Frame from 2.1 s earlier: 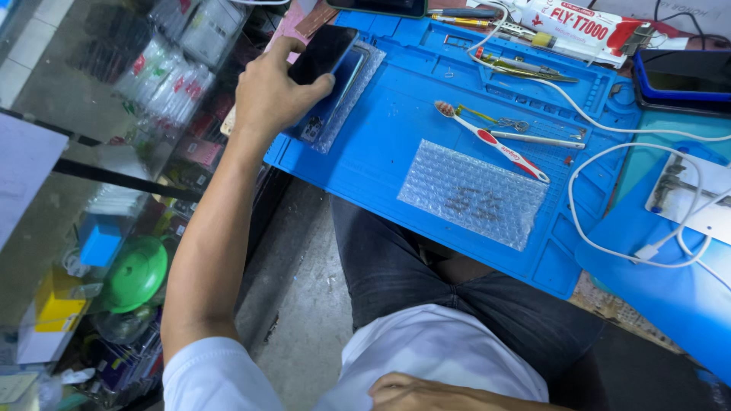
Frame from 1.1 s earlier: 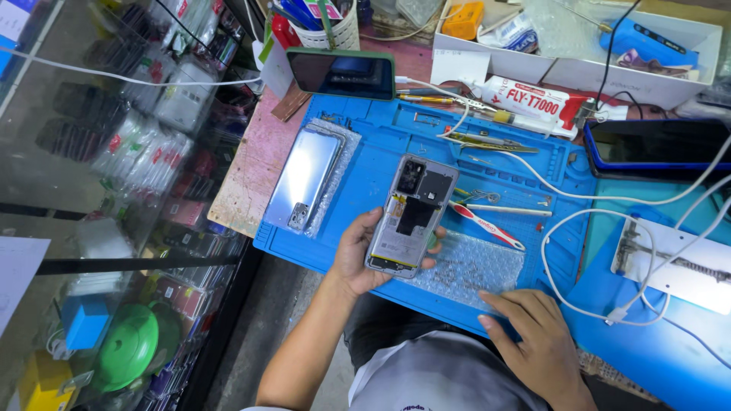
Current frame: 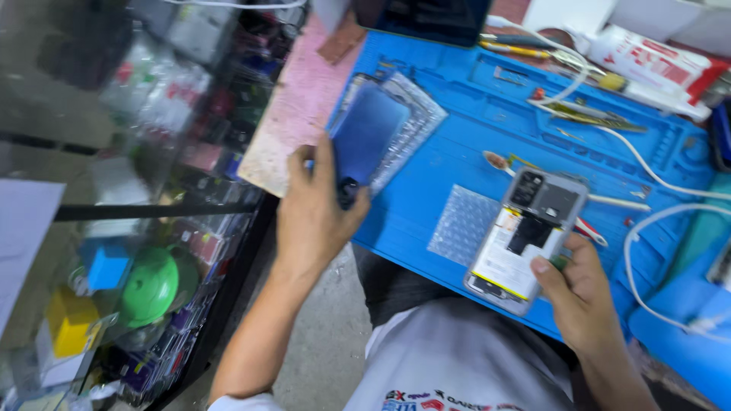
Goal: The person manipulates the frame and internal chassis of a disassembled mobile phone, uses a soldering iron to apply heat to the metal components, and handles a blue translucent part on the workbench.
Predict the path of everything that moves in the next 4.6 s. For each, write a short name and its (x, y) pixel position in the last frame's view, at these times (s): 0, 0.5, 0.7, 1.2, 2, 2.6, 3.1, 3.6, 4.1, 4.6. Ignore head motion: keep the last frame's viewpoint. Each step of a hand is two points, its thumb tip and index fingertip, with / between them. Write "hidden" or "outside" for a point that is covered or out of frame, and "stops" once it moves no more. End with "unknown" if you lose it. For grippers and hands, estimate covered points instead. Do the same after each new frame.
opened phone chassis with exposed battery: (527, 241) (502, 218) (442, 166) (444, 156) (414, 131) stops
blue phone back cover: (365, 140) (277, 116) (317, 112) (300, 112) stops
grey hollow phone frame: hidden (367, 149) (367, 149) (343, 143) (618, 243) stops
blue soldering-iron-like tool: outside outside outside outside outside outside outside (573, 320) (697, 329) (723, 349)
red-white toothbrush and slim metal tool: (571, 209) (571, 209) (571, 209) (571, 209) (571, 209) (571, 209) (571, 209) (571, 209) (576, 202) (603, 143)
small clear bubble wrap pouch: (397, 131) (379, 144) (379, 144) (366, 145) (392, 145) stops
long clear bubble wrap sheet: outside outside outside outside outside outside outside (665, 56) stops
left hand: (359, 190)/(317, 134) (298, 161)/(246, 121) (313, 148)/(288, 112) (330, 188)/(290, 137) (530, 217)/(548, 161) outside (670, 9)/outside (574, 320)/(616, 266) (556, 207)/(585, 178) (570, 147)/(583, 130)
right hand: (541, 264)/(546, 238) (510, 241)/(509, 203) (460, 189)/(459, 162) (460, 176)/(461, 153) (647, 314)/(660, 290) (676, 314)/(683, 304) (666, 312)/(678, 305) (617, 348)/(652, 296) (681, 340)/(721, 335) (701, 356)/outside

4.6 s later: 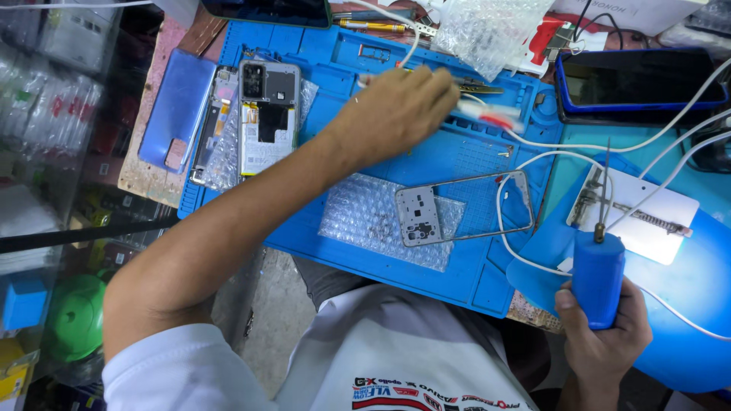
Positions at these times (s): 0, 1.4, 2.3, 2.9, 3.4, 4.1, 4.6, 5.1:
grey hollow phone frame: (464, 209) (406, 200) (403, 211) (401, 199) (402, 201) (408, 213) (414, 219) (410, 224)
blue soldering-iron-like tool: (597, 277) (512, 274) (545, 274) (532, 269) (520, 261) (523, 245) (540, 253) (533, 256)
red-white toothbrush and slim metal tool: (463, 107) (442, 91) stops
small bubble wrap pouch with marker writing: (391, 221) (391, 221) (403, 216) (409, 214) (407, 209) (397, 211) (391, 206) (403, 216)
left hand: (429, 115)/(436, 97) (372, 246)/(346, 194) (373, 258)/(366, 168) (390, 249)/(348, 182) (387, 250)/(353, 192) (397, 260)/(364, 213) (423, 264)/(392, 193) (412, 201)/(424, 168)
right hand: (564, 287)/(592, 275) (497, 275)/(529, 243) (563, 260)/(542, 222) (534, 267)/(533, 220) (509, 268)/(517, 221) (506, 265)/(519, 207) (530, 276)/(537, 220) (518, 278)/(531, 219)

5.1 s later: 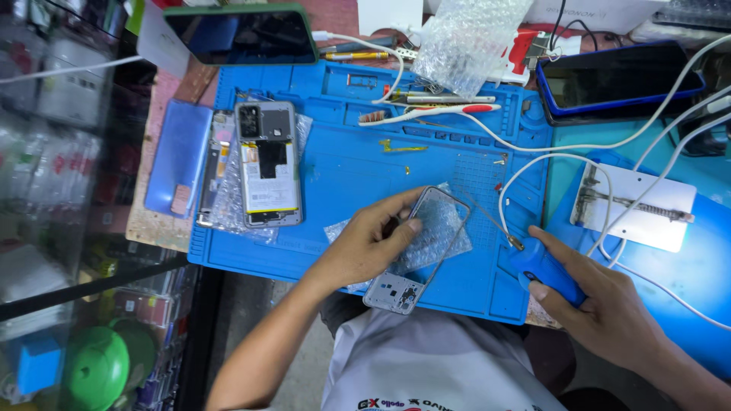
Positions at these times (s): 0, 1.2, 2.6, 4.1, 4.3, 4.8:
grey hollow phone frame: (418, 250) (399, 256) (401, 261) (387, 257) (387, 257) (393, 260)
blue soldering-iron-like tool: (546, 272) (462, 273) (472, 276) (492, 278) (495, 278) (480, 280)
left hand: (417, 225)/(425, 191) (367, 220)/(382, 197) (365, 224)/(380, 200) (350, 223)/(365, 213) (351, 222)/(365, 212) (357, 225)/(372, 217)
right hand: (532, 293)/(538, 231) (448, 295)/(445, 229) (458, 288)/(460, 234) (476, 297)/(482, 233) (480, 298)/(487, 236) (465, 301)/(468, 234)

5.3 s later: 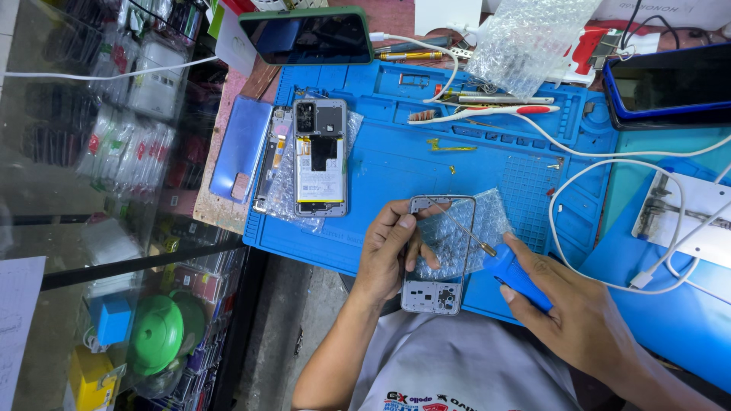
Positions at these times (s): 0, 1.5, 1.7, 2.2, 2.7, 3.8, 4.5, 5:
grey hollow phone frame: (437, 255) (450, 243) (443, 248) (447, 225) (453, 199) (481, 216) stops
blue soldering-iron-like tool: (517, 277) (508, 291) (504, 273) hidden hidden (523, 273) stops
left hand: (408, 215)/(427, 208) (414, 216)/(425, 175) (422, 235)/(427, 198) unknown
right hand: (500, 298)/(505, 230) (499, 304)/(509, 248) (498, 288)/(508, 233) unknown

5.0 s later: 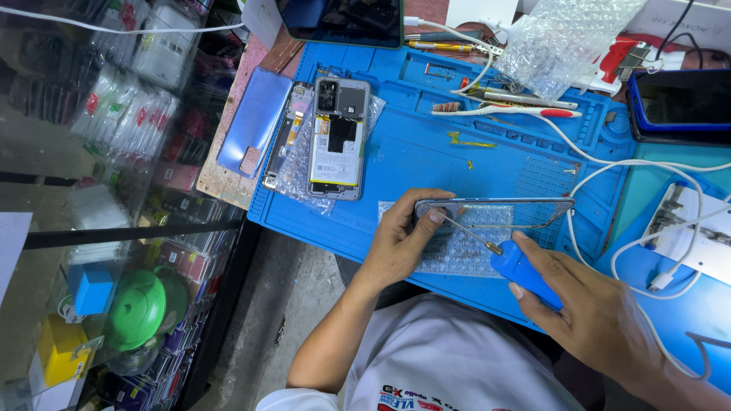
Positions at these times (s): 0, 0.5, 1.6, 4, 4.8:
blue soldering-iron-like tool: (525, 274) (532, 275) (552, 278) (552, 288) (556, 282)
left hand: (442, 213)/(450, 196) (440, 214)/(449, 198) (434, 212)/(442, 199) (473, 223)/(474, 210) (444, 215)/(442, 201)
right hand: (510, 296)/(515, 231) (517, 296)/(522, 232) (535, 299)/(544, 236) (524, 289)/(534, 239) (536, 301)/(547, 240)

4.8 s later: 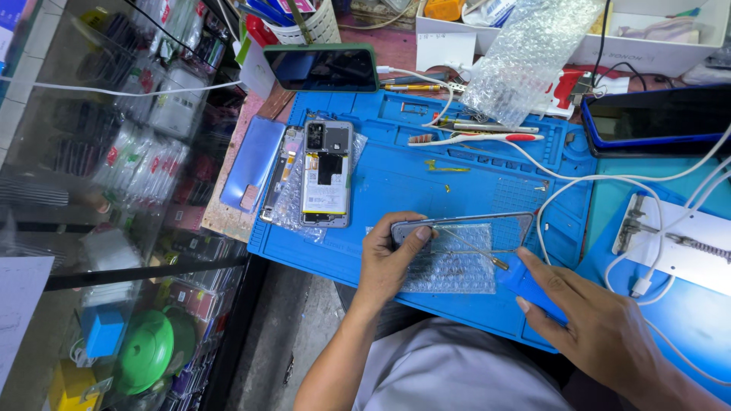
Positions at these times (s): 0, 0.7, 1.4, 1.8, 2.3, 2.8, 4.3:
grey hollow phone frame: (463, 233) (459, 234) (470, 243) (469, 243) (459, 241) (459, 242) (435, 271)
blue soldering-iron-like tool: (535, 289) (536, 286) (513, 285) (523, 284) (551, 292) (566, 288) (545, 311)
left hand: (425, 233)/(423, 220) (423, 232)/(421, 219) (430, 242)/(430, 226) (430, 241)/(429, 226) (422, 238)/(422, 226) (418, 232)/(419, 221) (409, 287)/(415, 255)
right hand: (518, 310)/(521, 248) (525, 310)/(524, 245) (503, 307)/(498, 246) (513, 310)/(508, 246) (536, 313)/(535, 249) (551, 293)/(550, 251) (539, 331)/(537, 276)

